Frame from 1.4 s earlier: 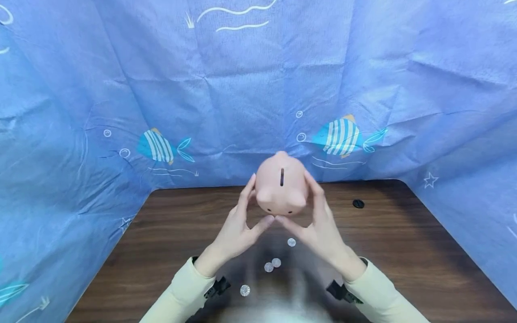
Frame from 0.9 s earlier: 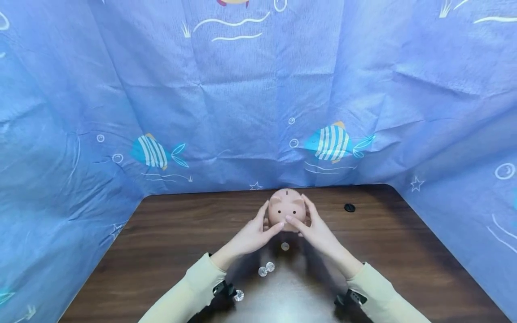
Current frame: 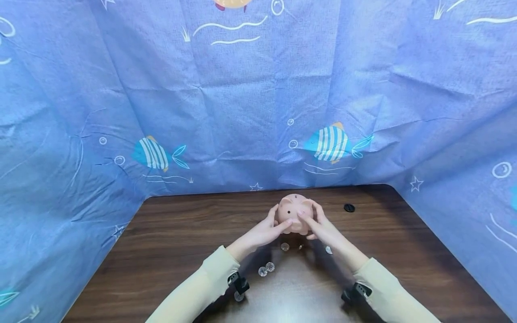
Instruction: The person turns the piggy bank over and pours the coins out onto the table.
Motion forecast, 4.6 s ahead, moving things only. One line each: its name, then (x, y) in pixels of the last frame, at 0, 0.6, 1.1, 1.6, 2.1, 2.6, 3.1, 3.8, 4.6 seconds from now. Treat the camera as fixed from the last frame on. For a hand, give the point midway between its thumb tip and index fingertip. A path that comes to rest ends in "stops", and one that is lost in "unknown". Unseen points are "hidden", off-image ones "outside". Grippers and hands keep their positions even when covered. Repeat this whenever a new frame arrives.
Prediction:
pink piggy bank: (295, 214) (308, 191) (297, 203) (303, 203) (304, 199) (305, 196) (304, 196) stops
left hand: (284, 214) (287, 201) (288, 203) (296, 203) (297, 199) (297, 196) (297, 196) (298, 199) (300, 204)
right hand: (305, 208) (323, 201) (307, 198) (312, 198) (312, 192) (313, 188) (313, 189) (314, 192) (316, 196)

